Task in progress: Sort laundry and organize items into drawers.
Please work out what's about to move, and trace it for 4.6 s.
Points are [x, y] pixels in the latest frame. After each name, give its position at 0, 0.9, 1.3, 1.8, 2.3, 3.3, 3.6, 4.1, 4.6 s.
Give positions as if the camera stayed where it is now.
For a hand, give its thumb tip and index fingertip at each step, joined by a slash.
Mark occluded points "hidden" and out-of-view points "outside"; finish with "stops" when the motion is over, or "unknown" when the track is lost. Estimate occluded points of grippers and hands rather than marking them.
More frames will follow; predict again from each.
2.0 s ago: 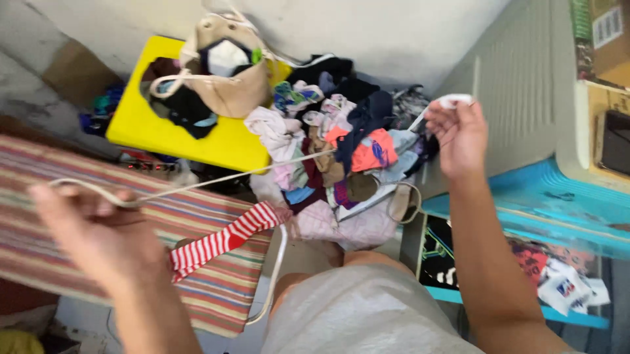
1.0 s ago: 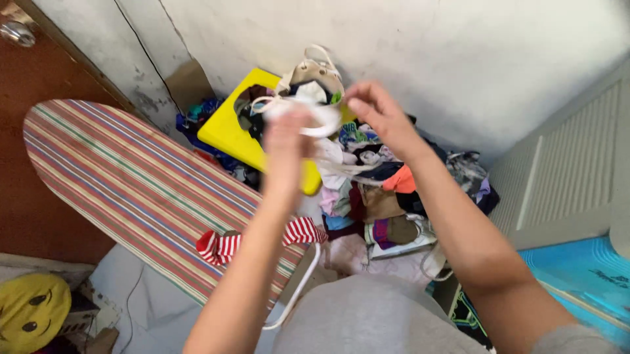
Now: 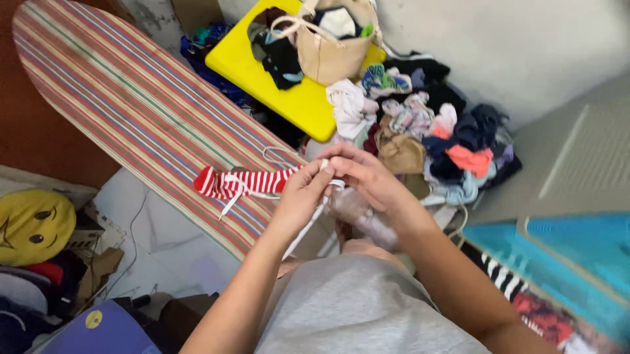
white shoelaces: [328, 183] [350, 249] [384, 222] [500, 268] outside outside [624, 279] [579, 287] [604, 331]
left hand: [329, 169]/[338, 177] [328, 231]/[331, 242] [307, 192]/[313, 203] [453, 194]/[446, 212] [622, 331]/outside [622, 318]/outside [590, 269]/[593, 248] [538, 240]/[536, 229] [395, 228]/[397, 218]
right hand: [342, 158]/[326, 156] [382, 249]/[380, 255] [455, 232]/[454, 226] [503, 299]/[490, 296] outside outside/[613, 286] [611, 283]/outside [547, 294]/[553, 286] [429, 245]/[425, 235]

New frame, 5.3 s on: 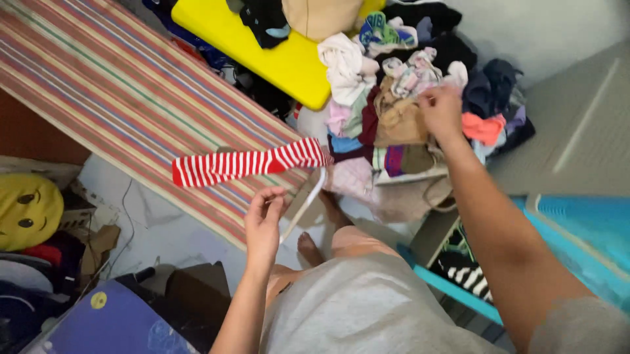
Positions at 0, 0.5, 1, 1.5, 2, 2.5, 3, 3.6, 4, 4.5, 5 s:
dark red sock: [369, 120] [369, 120] [369, 120] [369, 120] [369, 120] [369, 120] [369, 120] [369, 120] [369, 120] [373, 84] [301, 115]
maroon sock with logo: [352, 155] [352, 155] [352, 155] [352, 155] [352, 155] [352, 155] [352, 155] [352, 155] [352, 155] [352, 155] [357, 138]
white garment: [345, 67] [345, 67] [375, 59] [427, 67] [527, 9] [465, 72] stops
pale underwear with green lettered waistband: [386, 34] [386, 34] [386, 34] [386, 34] [386, 34] [386, 34] [400, 21] [386, 40] stops
small pink garment: [338, 116] [338, 116] [338, 116] [338, 116] [338, 116] [338, 116] [338, 116] [348, 80] [344, 89] stops
light green garment: [355, 113] [355, 113] [355, 113] [355, 113] [355, 113] [355, 113] [355, 113] [373, 66] [375, 27] stops
small blue sock: [345, 144] [345, 144] [345, 144] [345, 144] [345, 144] [345, 144] [345, 144] [333, 110] [333, 120] stops
left hand: [278, 203]/[281, 196] [328, 112]/[330, 105] [337, 128]/[340, 122] [409, 77]/[402, 28] [345, 83]/[346, 75] [320, 121]/[314, 109] [318, 142]/[315, 132] [322, 136]/[321, 127] [309, 146]/[308, 137] [335, 126]/[329, 113] [286, 103]/[302, 105]
right hand: [418, 109]/[418, 109] [381, 86]/[381, 79] [394, 45]/[389, 43] [449, 21]/[440, 27] outside [360, 90]/[360, 74] [412, 36]/[429, 10] [371, 110]/[376, 71] [388, 114]/[387, 109] [382, 82]/[382, 84] [338, 99]/[336, 98]

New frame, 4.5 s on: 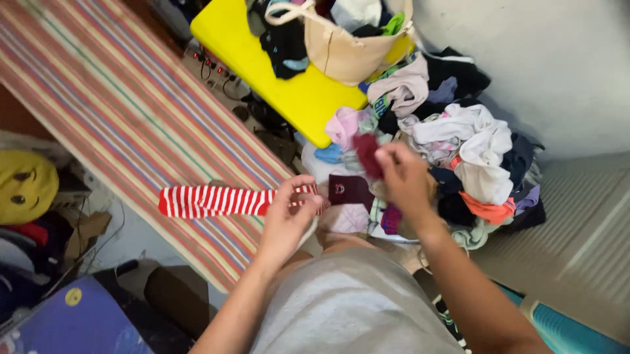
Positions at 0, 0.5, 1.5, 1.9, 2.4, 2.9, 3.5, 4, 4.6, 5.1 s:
red and white striped sock: [236, 202] [236, 202] [236, 202] [236, 202] [210, 205] [200, 222] [150, 257] [237, 221] [354, 198] [313, 183]
dark red sock: [368, 155] [283, 176] [296, 196] [241, 190] hidden hidden [151, 293] outside [323, 220] hidden
maroon sock with logo: [348, 190] [353, 180] [364, 158] [313, 234] [129, 334] [118, 339] [178, 294] [97, 204] [381, 232] [352, 190]
left hand: [317, 198]/[314, 180] [266, 170]/[284, 171] [284, 172]/[279, 158] [233, 204]/[223, 175] [108, 349]/[105, 325] [121, 348]/[90, 328] [183, 293]/[192, 275] [95, 191]/[70, 166] [373, 250]/[363, 211] [350, 196]/[315, 175]
right hand: [378, 154]/[379, 154] [330, 158]/[329, 155] [383, 138]/[374, 130] [318, 183]/[303, 169] [192, 213]/[195, 196] [177, 247]/[172, 232] [157, 316]/[148, 286] [288, 266]/[283, 256] [410, 196]/[368, 196] [361, 184]/[350, 179]

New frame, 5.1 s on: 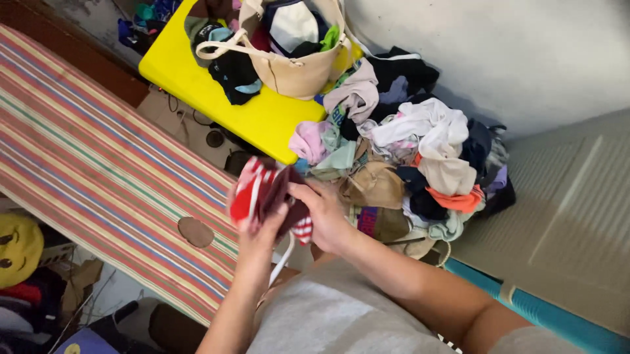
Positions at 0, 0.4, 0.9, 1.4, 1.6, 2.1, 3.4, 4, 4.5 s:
red and white striped sock: [251, 195] [244, 199] [204, 229] [200, 227] [204, 229] [201, 221] [209, 218] [205, 223] [202, 218]
maroon sock with logo: [285, 197] [278, 184] [232, 200] [226, 195] [230, 198] [225, 192] [233, 189] [223, 195] [218, 203]
pink and grey Minnie Mouse sock: hidden hidden hidden hidden hidden [292, 14] hidden hidden [299, 62]
beige tote bag: [293, 47] [293, 47] [293, 47] [287, 42] [296, 46] [286, 30] [283, 55] stops
left hand: [277, 205]/[243, 188] [280, 186]/[269, 171] [237, 203]/[221, 198] [231, 200]/[207, 194] [235, 201]/[217, 195] [234, 198]/[218, 190] [236, 193]/[222, 187] [227, 198]/[218, 193] [222, 208]/[217, 196]
right hand: [291, 190]/[282, 186] [288, 155]/[292, 146] [294, 52]/[292, 23] [281, 86]/[282, 78] [300, 39]/[302, 29] [315, 12]/[315, 12] [301, 59]/[296, 46] [300, 51]/[308, 38] [300, 42]/[292, 30]

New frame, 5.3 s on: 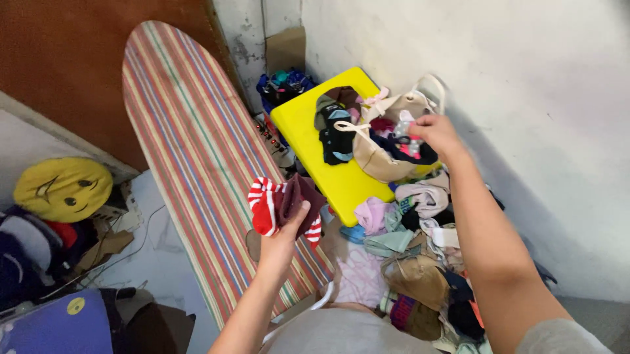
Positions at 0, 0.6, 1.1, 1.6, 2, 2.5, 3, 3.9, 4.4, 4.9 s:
red and white striped sock: [263, 205] [269, 210] [310, 283] [310, 336] outside outside outside hidden hidden hidden
maroon sock with logo: [298, 200] [300, 216] [313, 330] outside outside outside outside hidden hidden hidden
pink and grey Minnie Mouse sock: [411, 138] [433, 147] outside outside outside outside outside outside outside outside
small white sock: [404, 120] [390, 160] [334, 340] outside hidden hidden hidden hidden hidden outside
left hand: [304, 207]/[295, 194] [305, 216]/[296, 199] [331, 336]/[348, 307] outside outside outside outside outside outside outside
right hand: [410, 130]/[412, 130] [467, 118]/[464, 123] [375, 312]/[377, 311] outside outside outside outside outside outside outside

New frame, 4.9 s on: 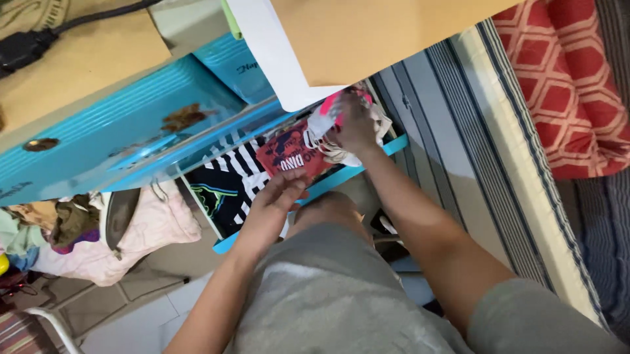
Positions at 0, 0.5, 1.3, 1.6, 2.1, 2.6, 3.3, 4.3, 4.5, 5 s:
pink and grey Minnie Mouse sock: [337, 106] [335, 120] [316, 134] [316, 134] [316, 134] [316, 134] hidden hidden hidden hidden
light green garment: outside outside outside outside outside outside outside [53, 177] [54, 172] outside
left hand: [299, 186]/[305, 176] [281, 185]/[285, 166] [195, 218]/[200, 198] [38, 326]/[44, 304] outside outside outside outside outside outside
right hand: [331, 135]/[347, 95] [339, 143]/[344, 115] [267, 164]/[264, 156] [126, 252]/[121, 251] outside [36, 123]/[16, 84] [20, 152]/outside [53, 178]/[29, 175] [55, 172]/[41, 171] outside

